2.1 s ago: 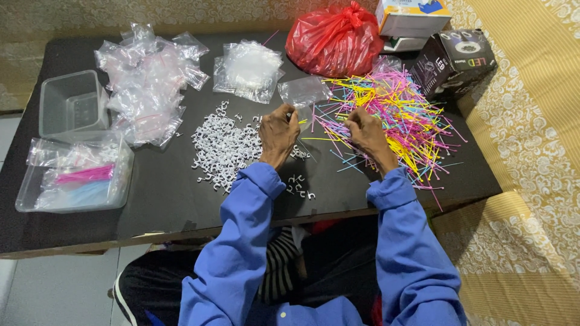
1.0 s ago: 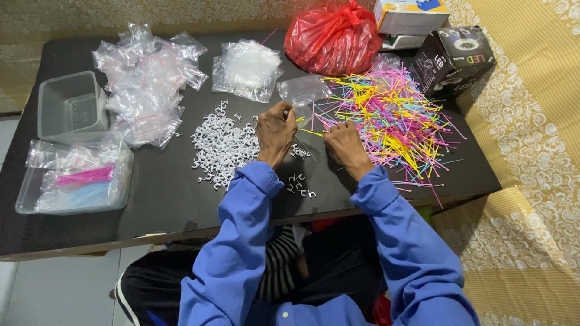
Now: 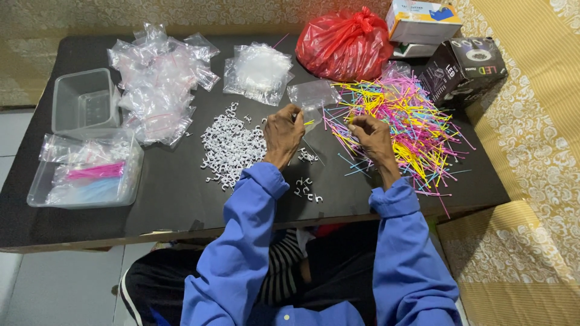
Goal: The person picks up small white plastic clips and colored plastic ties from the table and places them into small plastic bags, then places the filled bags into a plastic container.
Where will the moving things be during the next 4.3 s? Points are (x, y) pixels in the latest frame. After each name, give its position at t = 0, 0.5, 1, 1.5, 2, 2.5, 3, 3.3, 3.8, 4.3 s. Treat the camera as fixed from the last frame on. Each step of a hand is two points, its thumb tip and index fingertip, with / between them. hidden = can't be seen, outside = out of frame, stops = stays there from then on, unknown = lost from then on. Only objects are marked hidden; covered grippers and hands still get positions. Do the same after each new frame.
yellow plastic tie: (349, 121) (315, 109) hidden hidden hidden hidden hidden hidden hidden hidden
right hand: (350, 127)/(349, 120) (317, 112)/(316, 105) (331, 118)/(329, 114) (349, 138)/(348, 137) (373, 118)/(369, 114) (382, 107)/(380, 102) (375, 107)/(376, 102) (360, 127)/(358, 127) (359, 133)/(354, 130) (350, 136)/(351, 134)

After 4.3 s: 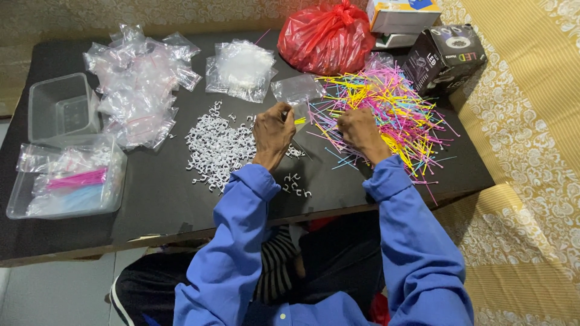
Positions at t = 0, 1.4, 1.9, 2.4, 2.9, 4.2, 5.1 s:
yellow plastic tie: (335, 116) (301, 113) hidden hidden hidden hidden hidden
right hand: (341, 130)/(341, 128) (307, 112)/(299, 105) (361, 106)/(358, 104) (355, 101)/(357, 99) (356, 126)/(348, 114) (354, 102)/(357, 106) (360, 111)/(358, 106)

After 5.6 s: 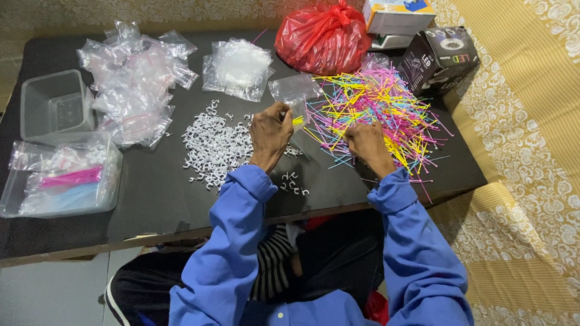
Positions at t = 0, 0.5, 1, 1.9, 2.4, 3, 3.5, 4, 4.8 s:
yellow plastic tie: hidden (338, 117) (303, 120) hidden hidden hidden hidden hidden hidden
yellow plastic tie: hidden hidden hidden hidden hidden hidden hidden (362, 110) (306, 113)
right hand: (349, 139)/(346, 140) (343, 122)/(340, 116) (309, 114)/(304, 112) (357, 125)/(351, 119) (352, 136)/(351, 127) (346, 129)/(343, 129) (353, 126)/(352, 117) (359, 121)/(359, 106) (321, 106)/(313, 104)

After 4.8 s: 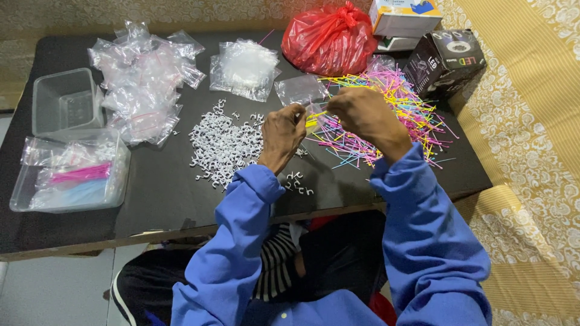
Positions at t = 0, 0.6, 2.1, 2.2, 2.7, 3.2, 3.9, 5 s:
small clear plastic bag with yellow ties: (311, 122) (308, 120) (304, 117) (302, 116) (298, 116) (300, 115) (303, 116) (307, 119)
yellow plastic tie: hidden hidden hidden hidden hidden (356, 104) (363, 99) (310, 113)
left hand: (304, 117)/(308, 115) (300, 114)/(303, 113) (296, 112)/(297, 110) (295, 111)/(297, 109) (293, 111)/(294, 109) (293, 110)/(295, 108) (296, 109)/(297, 108) (301, 111)/(304, 110)
right hand: (333, 109)/(324, 107) (353, 128)/(348, 125) (363, 109)/(358, 107) (358, 111)/(352, 106) (359, 108)/(358, 107) (360, 109)/(357, 104) (369, 105)/(366, 100) (326, 106)/(324, 109)

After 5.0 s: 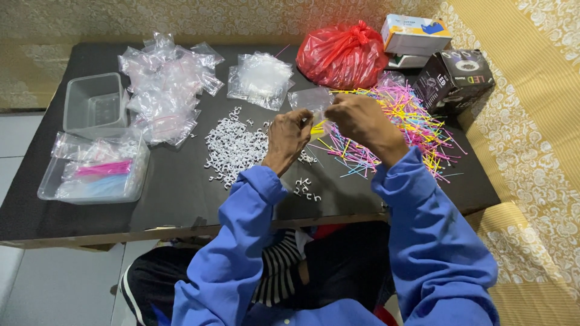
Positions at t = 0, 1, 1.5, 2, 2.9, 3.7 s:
yellow plastic tie: hidden hidden hidden hidden (369, 101) (313, 129)
right hand: (336, 117)/(334, 120) (354, 143)/(345, 134) (369, 127)/(364, 115) (368, 141)/(369, 137) (357, 109)/(361, 104) (328, 138)/(329, 135)

